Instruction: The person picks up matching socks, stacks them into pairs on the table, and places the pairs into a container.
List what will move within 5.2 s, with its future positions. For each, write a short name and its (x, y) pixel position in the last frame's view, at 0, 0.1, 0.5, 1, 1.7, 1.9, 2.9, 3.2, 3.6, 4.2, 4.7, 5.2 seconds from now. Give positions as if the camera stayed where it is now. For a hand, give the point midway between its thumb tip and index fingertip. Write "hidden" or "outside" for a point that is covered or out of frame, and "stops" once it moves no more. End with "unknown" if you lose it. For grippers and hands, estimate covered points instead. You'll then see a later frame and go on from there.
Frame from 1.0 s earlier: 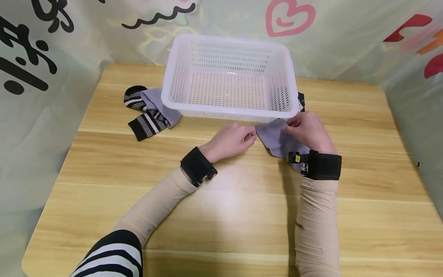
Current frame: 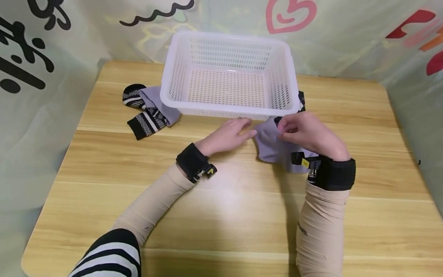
plain lavender-gray sock: (276, 146) (272, 148) (258, 151) (250, 152) (247, 149) (243, 149) (233, 145) stops
left hand: (257, 126) (259, 123) (256, 128) (247, 133) (243, 128) (236, 127) (212, 128) (208, 127) (205, 127) (205, 128) (220, 144) (221, 148)
right hand: (284, 136) (279, 137) (262, 139) (257, 139) (255, 144) (258, 147) (259, 134) (257, 131) (255, 130) (247, 129) (246, 140) (253, 142)

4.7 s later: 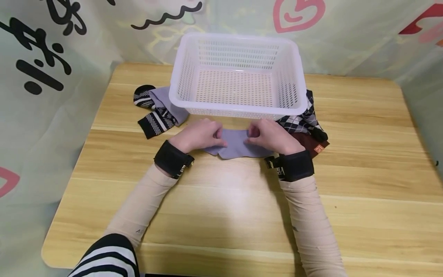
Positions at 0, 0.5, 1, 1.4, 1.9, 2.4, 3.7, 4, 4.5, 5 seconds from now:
plain lavender-gray sock: (167, 102) (167, 102) (167, 102) (167, 102) (167, 102) (167, 102) (167, 102) (168, 103) (167, 99) (163, 86)
left hand: (226, 143) (227, 147) (222, 143) (222, 142) (222, 142) (223, 140) (153, 88) (155, 90) (156, 80) (149, 68)

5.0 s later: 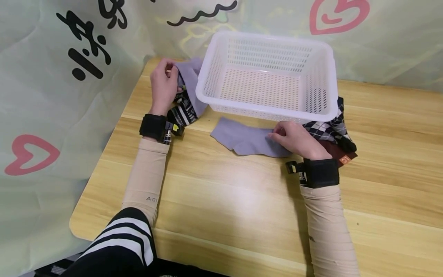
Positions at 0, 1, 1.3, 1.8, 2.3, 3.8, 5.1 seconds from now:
plain lavender-gray sock: (192, 82) (185, 64) (190, 63) (217, 80) (242, 102) (249, 130) (242, 137)
left hand: (180, 64) (173, 43) (178, 40) (213, 58) (244, 87) (258, 103) (255, 115)
right hand: (276, 136) (275, 136) (274, 135) (273, 134) (269, 129) (259, 118) (252, 123)

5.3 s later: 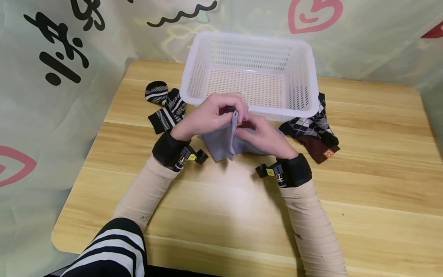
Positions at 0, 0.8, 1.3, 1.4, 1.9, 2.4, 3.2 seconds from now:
plain lavender-gray sock: (224, 138) (228, 131) (228, 132) (227, 133) (223, 135) (219, 130) (218, 126)
left hand: (242, 118) (234, 101) (236, 99) (236, 101) (235, 115) (233, 107) (218, 93)
right hand: (235, 124) (240, 127) (239, 126) (238, 127) (234, 132) (230, 148) (241, 141)

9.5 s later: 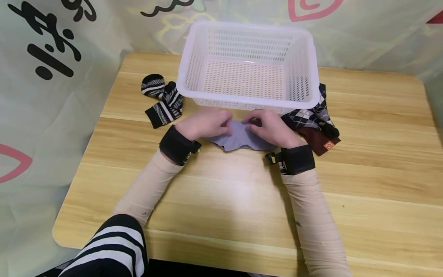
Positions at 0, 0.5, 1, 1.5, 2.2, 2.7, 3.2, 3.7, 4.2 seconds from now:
left hand: (233, 131) (231, 138) (227, 138) (229, 142) (227, 140) (222, 132) (222, 131) (226, 137) (224, 133)
right hand: (250, 124) (240, 140) (242, 146) (250, 142) (262, 140) stops

